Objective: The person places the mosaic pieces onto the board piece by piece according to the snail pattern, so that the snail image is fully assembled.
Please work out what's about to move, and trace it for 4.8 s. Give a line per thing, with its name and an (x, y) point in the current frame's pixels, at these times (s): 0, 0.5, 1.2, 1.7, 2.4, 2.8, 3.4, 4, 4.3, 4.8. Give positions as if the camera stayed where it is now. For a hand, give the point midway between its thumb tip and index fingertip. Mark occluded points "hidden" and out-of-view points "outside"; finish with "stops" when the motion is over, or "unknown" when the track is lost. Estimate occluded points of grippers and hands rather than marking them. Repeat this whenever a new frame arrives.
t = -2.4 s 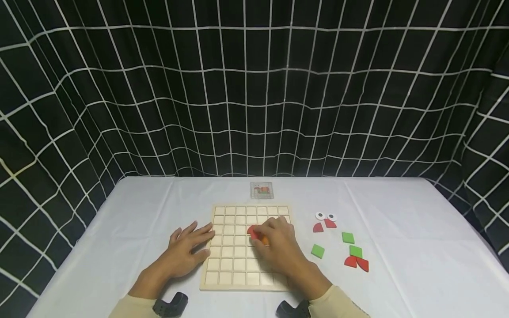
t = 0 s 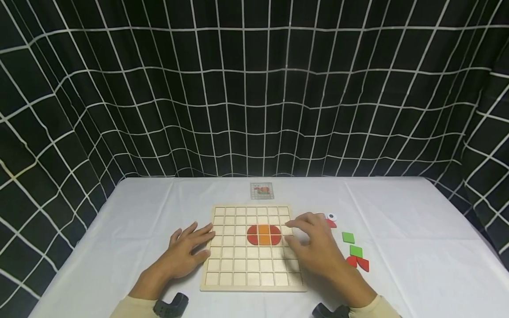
red quarter-circle tile: (352, 261) (352, 261) (349, 259) (345, 257) (341, 252) (322, 245) (283, 243) (277, 251) stops
right hand: (295, 225) (339, 222) (349, 249) (346, 249) (340, 245) (322, 239) (288, 235) (282, 242) (282, 244) (293, 235)

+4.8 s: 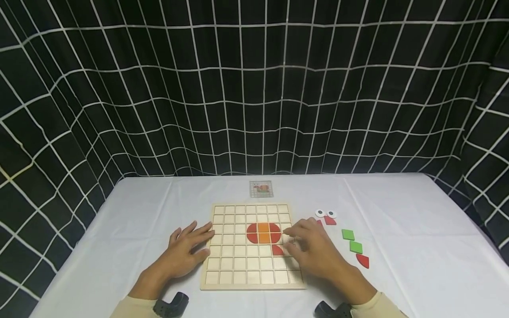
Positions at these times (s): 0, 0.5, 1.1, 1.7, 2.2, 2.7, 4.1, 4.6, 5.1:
green square tile: (318, 249) (318, 249) (319, 247) (318, 247) (312, 236) (287, 232) (265, 249) stops
right hand: (293, 232) (321, 228) (322, 240) (323, 239) (316, 230) (294, 226) (275, 242) (296, 232) (344, 234)

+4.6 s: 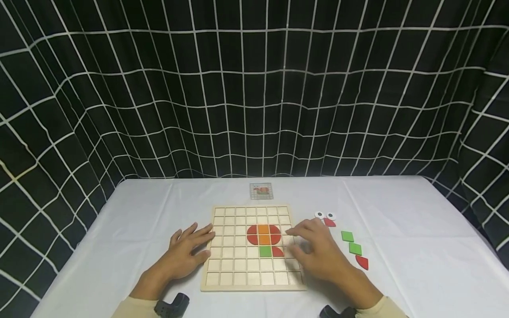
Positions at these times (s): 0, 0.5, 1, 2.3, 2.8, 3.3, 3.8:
green square tile: (355, 249) (355, 249) (355, 248) (337, 245) (305, 235) (278, 236) (255, 243)
right hand: (296, 233) (343, 236) (355, 239) (338, 239) (311, 230) (285, 231) (265, 237)

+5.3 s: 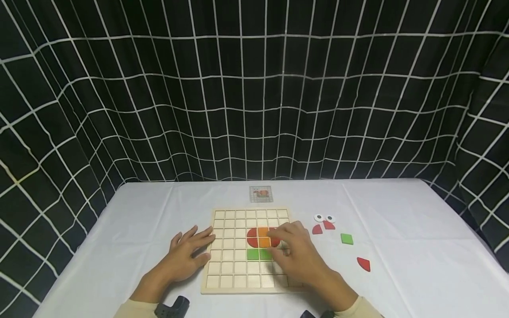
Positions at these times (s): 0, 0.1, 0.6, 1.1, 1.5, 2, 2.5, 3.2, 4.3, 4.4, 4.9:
red quarter-circle tile: (364, 264) (364, 264) (364, 263) (363, 262) (355, 259) (352, 259) (352, 259) (352, 258) (275, 238) (264, 239) (240, 246)
right hand: (279, 235) (288, 235) (339, 236) (362, 249) (355, 247) (353, 251) (353, 248) (352, 251) (282, 231) (273, 231) (251, 239)

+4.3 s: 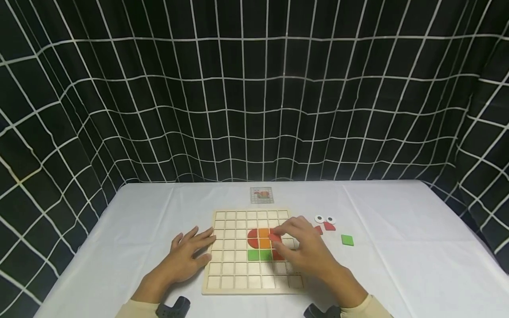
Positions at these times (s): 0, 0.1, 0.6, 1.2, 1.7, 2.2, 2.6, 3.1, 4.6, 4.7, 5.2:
red quarter-circle tile: (275, 239) (265, 240) (240, 247) (240, 254) stops
green square tile: (348, 240) (348, 240) (348, 240) (348, 240) (348, 240) (348, 240) (348, 240) (348, 240) (312, 222) (302, 221) (258, 224)
right hand: (283, 232) (274, 232) (252, 240) (250, 247) (254, 243) (286, 217) (319, 213) (342, 219) (315, 218) (308, 217) (268, 219)

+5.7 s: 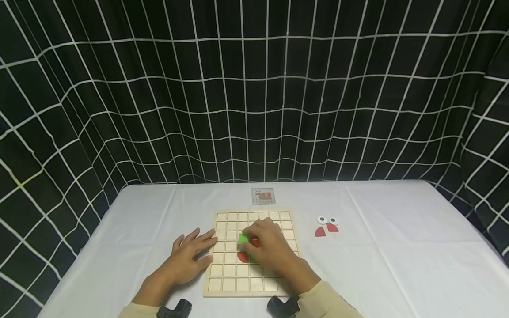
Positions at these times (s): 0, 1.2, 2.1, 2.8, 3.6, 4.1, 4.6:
red quarter-circle tile: (332, 228) (332, 228) (331, 227) (332, 229) (282, 221) (248, 227) (243, 233)
right hand: (253, 232) (279, 218) (334, 219) (333, 223) (286, 213) (256, 221) (250, 225)

